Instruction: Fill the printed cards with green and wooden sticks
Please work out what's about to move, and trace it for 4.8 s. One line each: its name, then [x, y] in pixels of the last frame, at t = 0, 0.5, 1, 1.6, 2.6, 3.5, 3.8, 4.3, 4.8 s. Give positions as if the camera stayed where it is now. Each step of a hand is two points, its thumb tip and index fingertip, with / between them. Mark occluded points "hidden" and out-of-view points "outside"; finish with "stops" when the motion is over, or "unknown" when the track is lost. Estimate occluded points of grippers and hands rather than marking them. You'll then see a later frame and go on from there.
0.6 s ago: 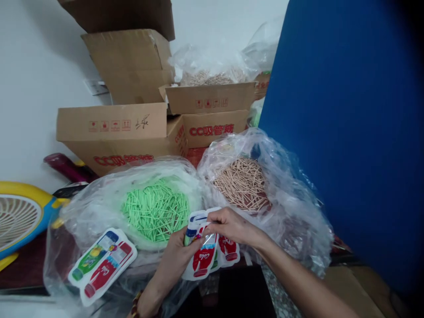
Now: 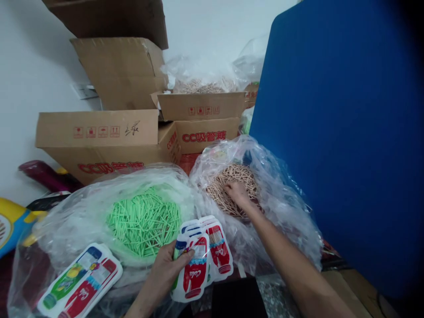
printed cola and lime card: [190, 268] [181, 264] [182, 267] [184, 270] [193, 275] [206, 274] [204, 279] [202, 275] [193, 261]
bunch of wooden sticks: hidden hidden hidden [238, 196] [242, 202] [239, 210] [218, 220] [214, 224] [197, 251]
left hand: [193, 250]/[194, 251] [182, 248]/[184, 248] [185, 251]/[186, 249] [188, 253]/[188, 253] [197, 257]/[197, 258] [208, 257]/[209, 256] [206, 261]/[208, 260] [203, 258]/[206, 253] [197, 247]/[197, 245]

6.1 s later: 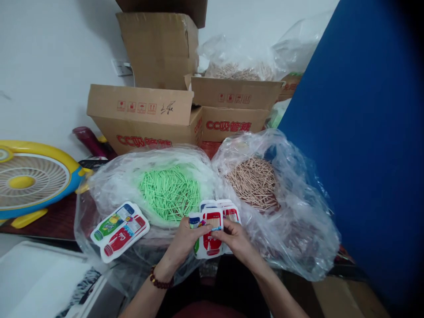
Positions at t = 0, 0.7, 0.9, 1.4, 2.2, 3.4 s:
printed cola and lime card: [209, 234] [220, 229] [220, 230] [222, 230] [238, 236] [202, 250]
stack of printed cards: [225, 216] [225, 216] [222, 219] [223, 221] [238, 229] [198, 244]
bunch of wooden sticks: [213, 223] [227, 222] hidden hidden hidden hidden
left hand: [213, 227]/[212, 222] [215, 227]/[212, 215] [213, 228]/[209, 210] [216, 228]/[204, 201] [226, 241]/[222, 222] [161, 274]/[171, 277]
right hand: [212, 235]/[209, 226] [226, 232]/[223, 227] [231, 229]/[232, 224] [227, 219]/[232, 206] [240, 243]/[242, 225] [213, 258]/[206, 246]

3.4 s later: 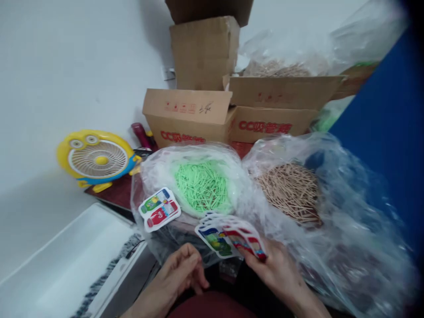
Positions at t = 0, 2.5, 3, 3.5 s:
stack of printed cards: [231, 232] hidden [123, 231] [123, 231]

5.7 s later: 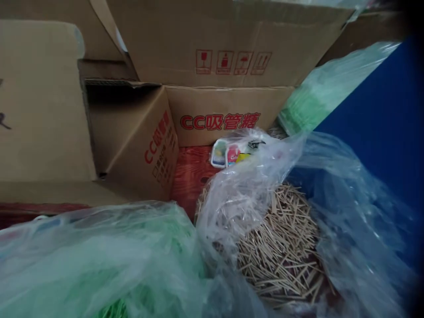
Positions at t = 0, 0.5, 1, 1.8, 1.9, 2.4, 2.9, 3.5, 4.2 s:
left hand: [183, 282]/[187, 290] outside unknown

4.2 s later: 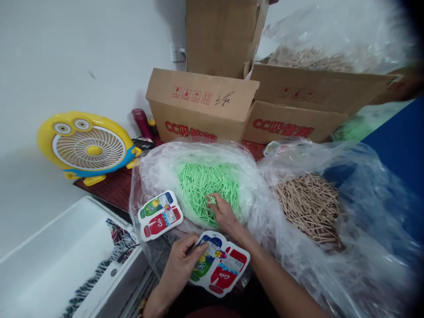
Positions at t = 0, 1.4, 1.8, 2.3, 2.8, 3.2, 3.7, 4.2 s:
printed cola and lime card: [219, 263] [224, 235] [221, 225] [218, 212] [230, 217] [246, 227] [270, 259] [284, 268]
bunch of green sticks: [212, 202] [222, 200] [208, 211] [210, 204] [219, 205] [235, 213] [263, 238] [277, 246]
left hand: [207, 245]/[202, 256] [213, 213]/[214, 215] [210, 206]/[212, 210] [206, 200]/[210, 200] [224, 212]/[224, 208] [246, 222]/[242, 212] [282, 250]/[279, 249] [296, 261]/[292, 259]
right hand: [212, 204]/[207, 198] [227, 190]/[215, 194] [216, 192]/[205, 191] [223, 200]/[222, 205] [234, 204]/[232, 204] [251, 215]/[253, 220] [281, 241]/[282, 247] [296, 250]/[297, 256]

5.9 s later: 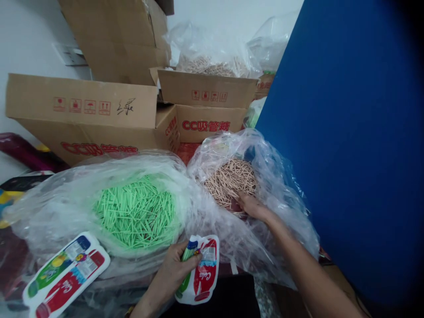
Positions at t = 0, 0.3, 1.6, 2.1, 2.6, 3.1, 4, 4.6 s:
printed cola and lime card: [198, 269] [198, 269] [198, 273] [198, 273] [197, 272] [216, 243] [227, 230] [227, 209]
bunch of green sticks: [188, 254] [189, 254] [189, 258] [187, 256] [187, 256] [205, 226] [216, 214] [215, 200]
bunch of wooden sticks: hidden hidden [228, 204] [236, 200] [235, 204] [239, 198] [246, 197] [236, 203]
left hand: [202, 254]/[200, 259] [203, 254]/[200, 259] [201, 258]/[200, 263] [201, 258]/[199, 261] [202, 257]/[200, 261] [219, 232]/[218, 232] [230, 221]/[229, 220] [228, 204]/[226, 202]
right hand: [237, 202]/[236, 203] [234, 213]/[235, 209] [225, 201]/[225, 199] [229, 196]/[226, 198] [233, 199]/[229, 202] [246, 185]/[243, 187] [245, 189]/[241, 191] [233, 181]/[225, 185]

